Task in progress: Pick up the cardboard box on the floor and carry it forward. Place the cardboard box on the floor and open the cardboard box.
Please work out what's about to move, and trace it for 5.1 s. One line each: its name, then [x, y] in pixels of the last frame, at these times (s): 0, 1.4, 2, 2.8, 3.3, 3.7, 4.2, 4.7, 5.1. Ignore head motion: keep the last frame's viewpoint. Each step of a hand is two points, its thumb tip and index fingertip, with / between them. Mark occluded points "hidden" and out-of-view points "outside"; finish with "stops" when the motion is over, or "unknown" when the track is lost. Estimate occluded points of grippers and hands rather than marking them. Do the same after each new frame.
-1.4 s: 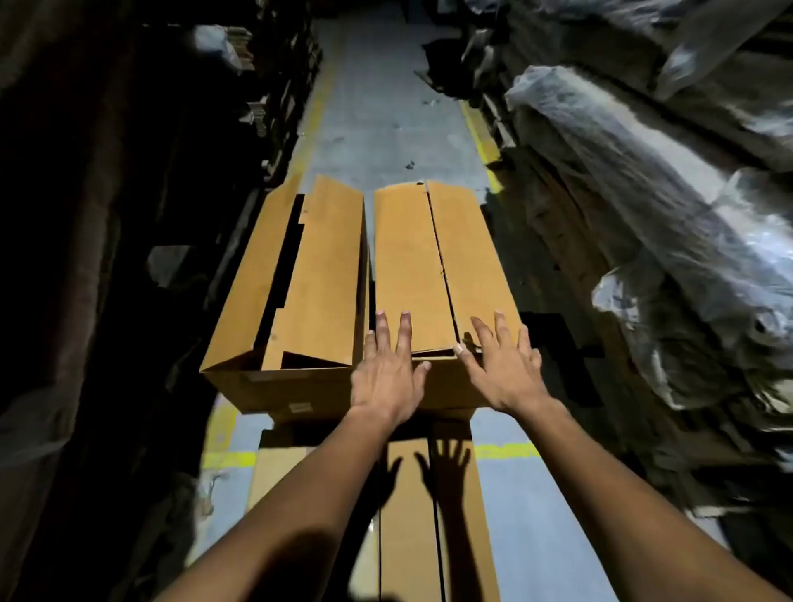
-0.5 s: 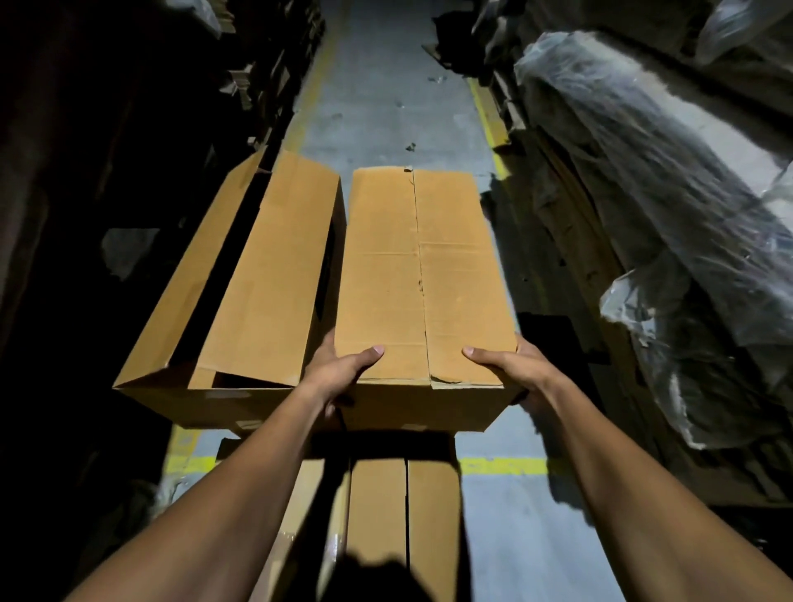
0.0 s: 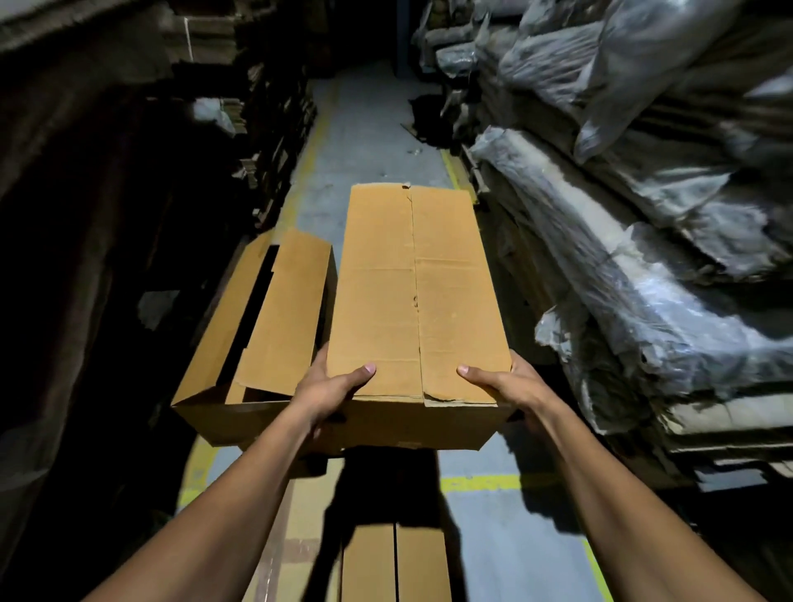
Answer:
brown cardboard box: [418, 310] hidden hidden outside outside outside outside outside outside

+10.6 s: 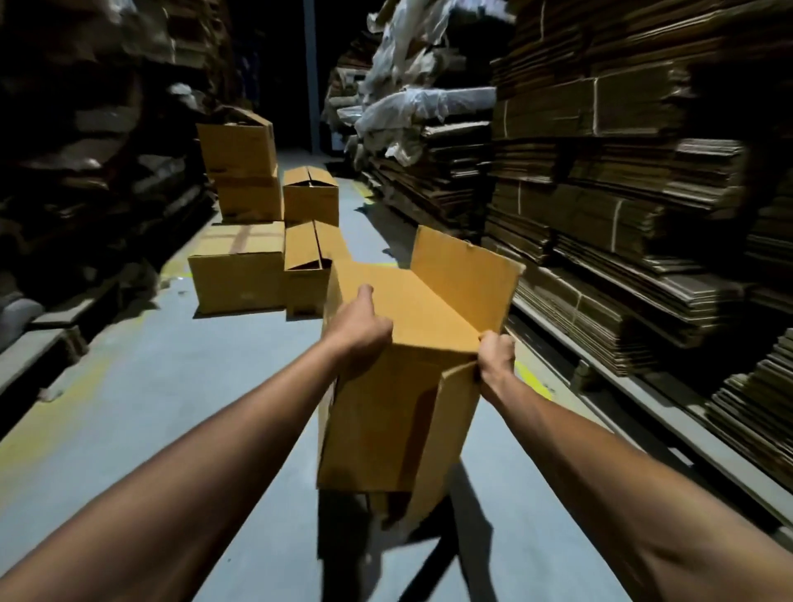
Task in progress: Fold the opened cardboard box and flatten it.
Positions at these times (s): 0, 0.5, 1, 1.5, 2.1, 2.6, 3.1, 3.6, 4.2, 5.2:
brown cardboard box: [406, 366] [429, 376] [450, 393] [443, 389] [402, 406] [416, 417] [417, 421] [421, 423] [418, 425] [414, 402]
left hand: [385, 319]/[371, 287] [434, 356]/[399, 316] [453, 336]/[428, 310] [402, 396]/[380, 426] [359, 396]/[332, 402] [373, 402]/[399, 382] [427, 423]/[432, 406] [445, 405]/[434, 402] [440, 483]/[453, 477] [416, 460]/[424, 405]
right hand: [484, 339]/[478, 341] [502, 346]/[536, 325] [450, 339]/[486, 326] [450, 336]/[473, 346] [446, 381]/[457, 387] [439, 399]/[439, 381] [435, 398]/[430, 377] [440, 395]/[433, 376] [425, 397]/[429, 377] [432, 359]/[428, 347]

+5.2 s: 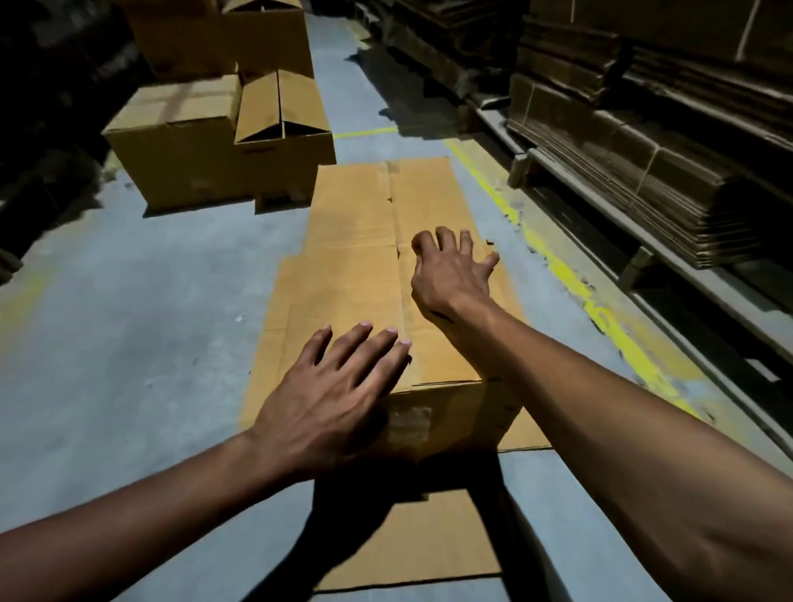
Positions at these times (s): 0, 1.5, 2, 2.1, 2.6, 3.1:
brown cardboard box: [390, 329] [381, 287] [385, 265] [386, 262] [386, 249] [381, 254]
left hand: [386, 423]/[399, 341] [385, 237]/[385, 210] [400, 172]/[370, 155] [403, 171]/[372, 154] [402, 163]/[374, 134] [394, 176]/[363, 131]
right hand: [421, 261]/[417, 243] [399, 213]/[396, 199] [398, 178]/[414, 156] [398, 178]/[419, 154] [392, 176]/[422, 150] [389, 147]/[390, 151]

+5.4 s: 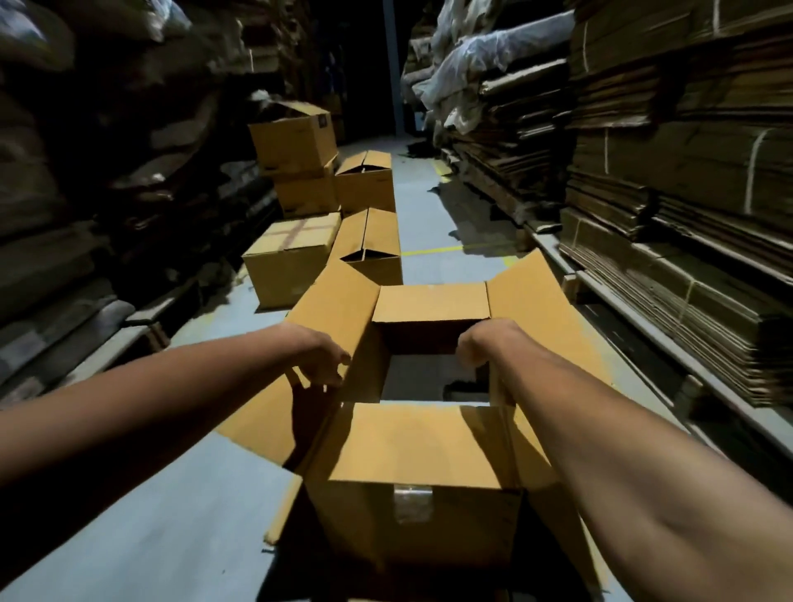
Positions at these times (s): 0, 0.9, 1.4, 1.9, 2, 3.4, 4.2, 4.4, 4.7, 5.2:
brown cardboard box: [419, 416] [421, 410] [410, 433] [416, 423] [416, 423] [425, 373] [410, 410] [409, 410] [360, 431] [379, 444]
left hand: [334, 384]/[343, 371] [370, 345]/[377, 359] [382, 535]/[376, 506] [411, 409]/[398, 415] [404, 382]/[397, 377] [415, 311]/[415, 283] [312, 340]/[304, 329] [325, 329]/[326, 301] [345, 352]/[363, 319] [414, 335]/[393, 344]
right hand: [477, 366]/[474, 360] [437, 362]/[455, 370] [428, 526]/[420, 504] [410, 423]/[423, 417] [431, 391]/[444, 382] [481, 334]/[488, 277] [516, 379]/[558, 398] [533, 355]/[546, 354] [453, 295]/[457, 306] [439, 318]/[442, 345]

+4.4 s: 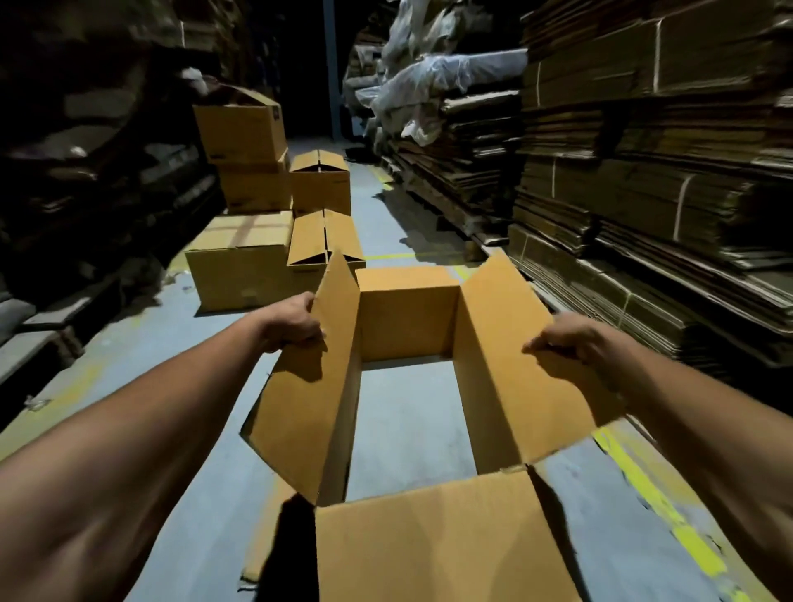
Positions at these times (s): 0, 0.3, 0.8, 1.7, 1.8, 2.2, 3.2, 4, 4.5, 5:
brown cardboard box: [419, 416] [373, 440] [393, 453] [378, 449] [379, 449] [382, 434] [404, 395] [379, 428] [379, 416] [413, 392]
left hand: [328, 335]/[324, 305] [363, 358]/[375, 324] [436, 341]/[408, 350] [428, 340]/[393, 342] [401, 348]/[385, 339] [385, 313]/[391, 310] [408, 249]/[396, 246] [297, 329]/[291, 340] [300, 337]/[297, 347] [322, 330]/[319, 339]
right hand: [531, 358]/[543, 357] [456, 301]/[460, 312] [446, 324]/[441, 350] [410, 344]/[403, 335] [411, 354]/[404, 328] [437, 367]/[426, 375] [478, 315]/[482, 329] [471, 424]/[508, 459] unknown

